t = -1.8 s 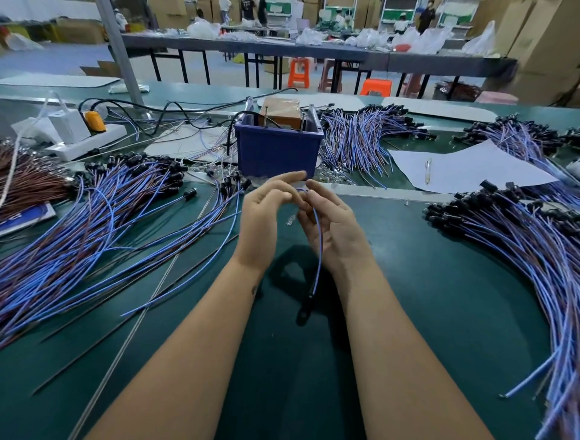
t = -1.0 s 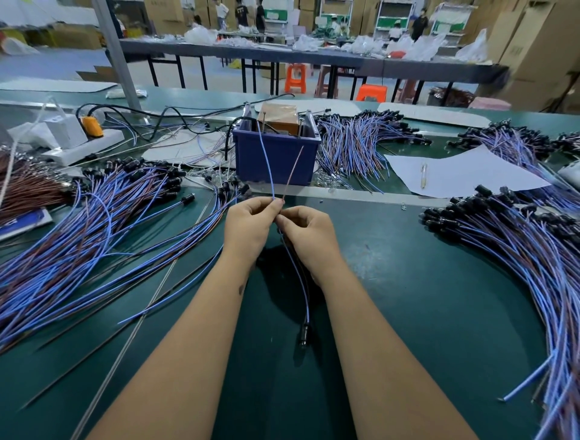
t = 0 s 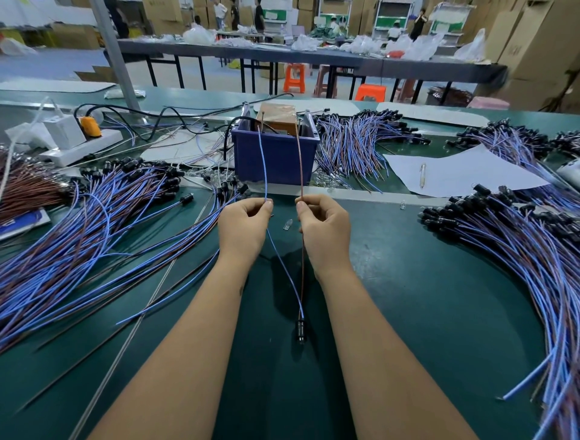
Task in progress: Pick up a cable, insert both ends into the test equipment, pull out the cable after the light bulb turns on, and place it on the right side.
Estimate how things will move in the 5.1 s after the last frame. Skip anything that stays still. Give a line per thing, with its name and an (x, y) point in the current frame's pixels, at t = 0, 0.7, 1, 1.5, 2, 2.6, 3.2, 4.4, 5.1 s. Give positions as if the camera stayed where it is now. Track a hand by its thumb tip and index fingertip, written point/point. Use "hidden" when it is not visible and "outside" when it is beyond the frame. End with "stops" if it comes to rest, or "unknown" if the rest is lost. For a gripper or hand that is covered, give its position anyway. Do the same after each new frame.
blue and brown cable with bulb socket: (268, 232) (264, 233) (262, 231) (264, 231) (261, 229) (261, 229) (261, 229) (309, 198) (382, 200)
left hand: (269, 200)/(273, 202) (264, 199)/(269, 205) (262, 198)/(266, 201) (264, 199)/(267, 203) (261, 198)/(266, 201) (261, 198)/(266, 200) (261, 198)/(267, 201) (251, 187)/(250, 192) (355, 241)/(346, 243)
right hand: (301, 203)/(296, 203) (302, 204)/(296, 202) (303, 203)/(298, 201) (306, 202)/(301, 199) (308, 200)/(301, 198) (308, 201)/(303, 199) (309, 200)/(303, 197) (296, 196)/(290, 187) (379, 195)/(362, 206)

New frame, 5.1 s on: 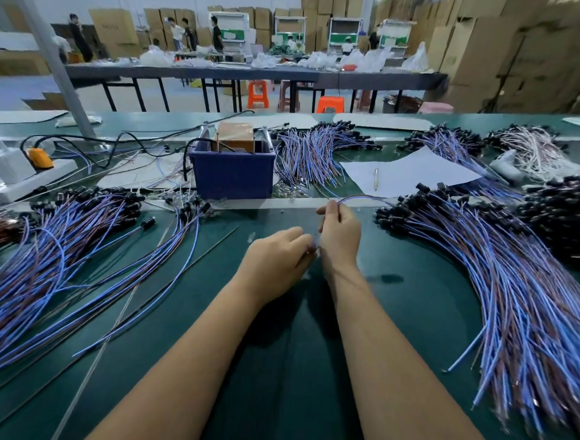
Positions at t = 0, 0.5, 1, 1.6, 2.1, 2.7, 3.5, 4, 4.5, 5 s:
blue and brown cable with bulb socket: (333, 206) (460, 248) (461, 253) hidden hidden hidden hidden hidden hidden hidden
blue and brown cable with bulb socket: hidden hidden hidden hidden hidden (122, 286) (254, 207) (255, 245) (250, 251) (259, 260)
left hand: (312, 246)/(305, 249) (438, 282)/(458, 277) (401, 273)/(411, 268) (200, 244)/(195, 222) (199, 231)/(190, 231) (182, 232)/(179, 216) (272, 206)/(281, 197) (253, 231)/(266, 236) (230, 210)/(236, 213) (266, 233)/(264, 223)
right hand: (332, 201)/(318, 213) (451, 191)/(448, 210) (428, 210)/(430, 191) (242, 236)/(238, 225) (242, 239)/(235, 239) (241, 239)/(233, 241) (248, 215)/(233, 213) (249, 224)/(249, 217) (234, 240)/(231, 225) (260, 213)/(261, 215)

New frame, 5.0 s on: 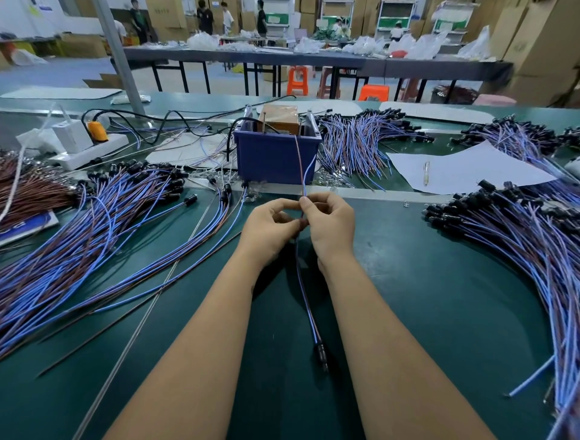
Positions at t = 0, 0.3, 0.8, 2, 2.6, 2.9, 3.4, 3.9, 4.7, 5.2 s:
blue and brown cable with bulb socket: (297, 247) (300, 239) (299, 221) (305, 221) (310, 221) (312, 221) (311, 221) (314, 223) (313, 222) (293, 227)
left hand: (307, 220)/(306, 209) (285, 205)/(289, 202) (261, 190)/(266, 185) (253, 193)/(253, 190) (257, 195)/(260, 191) (259, 197)/(263, 193) (258, 195)/(261, 192) (255, 194)/(257, 191) (251, 195)/(254, 192) (279, 190)/(285, 188)
right hand: (302, 199)/(304, 200) (307, 195)/(308, 196) (305, 188)/(303, 187) (304, 181)/(300, 176) (311, 180)/(307, 177) (313, 181)/(310, 177) (314, 181)/(310, 178) (318, 180)/(316, 177) (318, 180)/(316, 176) (285, 186)/(283, 185)

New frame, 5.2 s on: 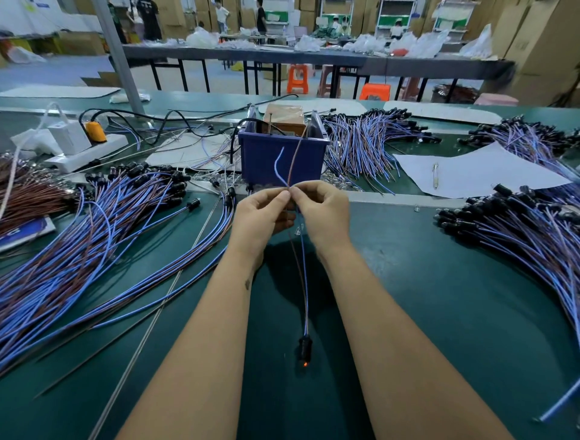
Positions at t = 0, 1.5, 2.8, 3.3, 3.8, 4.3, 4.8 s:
blue and brown cable with bulb socket: (302, 234) (359, 232) hidden hidden hidden hidden hidden
blue and brown cable with bulb socket: hidden hidden hidden hidden (165, 264) (310, 212) (300, 227)
left hand: (286, 195)/(293, 193) (322, 223)/(327, 219) (274, 228)/(287, 211) (244, 221)/(235, 212) (217, 210)/(217, 202) (298, 221)/(323, 219) (268, 208)/(282, 201)
right hand: (293, 191)/(291, 190) (393, 181)/(379, 203) (309, 211)/(312, 196) (296, 225)/(289, 223) (295, 219)/(283, 218) (318, 198)/(294, 206) (289, 214)/(290, 215)

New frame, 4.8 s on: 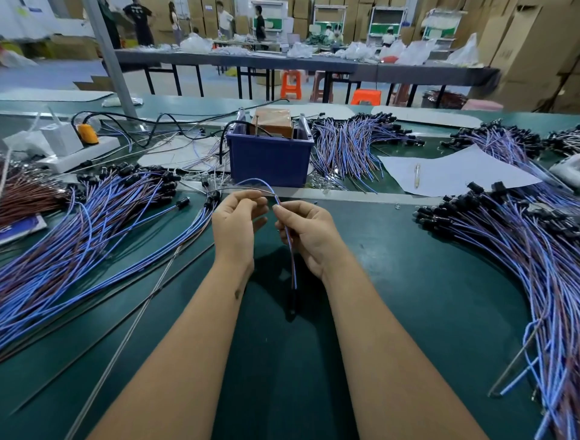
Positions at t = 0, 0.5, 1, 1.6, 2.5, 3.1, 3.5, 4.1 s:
blue and brown cable with bulb socket: (284, 222) (284, 237) (292, 241) (259, 240) (248, 241) (246, 243) stops
left hand: (253, 205)/(266, 198) (278, 207)/(286, 208) (294, 217)/(296, 226) (251, 202)/(259, 198) (234, 200)/(245, 204) (227, 203)/(230, 217) (230, 200)/(233, 212) (227, 199)/(234, 210)
right hand: (273, 210)/(273, 211) (284, 199)/(281, 201) (284, 204)/(280, 209) (309, 200)/(299, 199) (315, 195)/(308, 193) (312, 196)/(305, 194) (309, 196)/(302, 194) (307, 196)/(301, 192)

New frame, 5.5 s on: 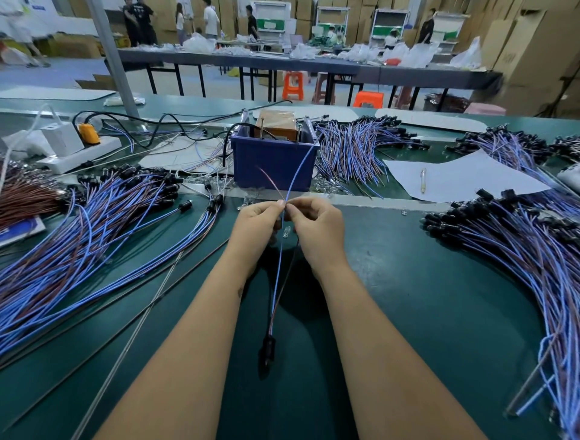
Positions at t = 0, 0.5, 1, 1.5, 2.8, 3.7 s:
blue and brown cable with bulb socket: (281, 245) (270, 217) (320, 214) (492, 246) hidden hidden
left hand: (281, 202)/(289, 217) (250, 194)/(254, 201) (272, 211)/(271, 215) (485, 270)/(484, 275) (251, 225)/(274, 222) (200, 228)/(200, 221)
right hand: (289, 207)/(286, 204) (256, 225)/(258, 197) (350, 202)/(330, 211) (483, 195)/(485, 220) (284, 218)/(279, 209) (274, 233)/(266, 226)

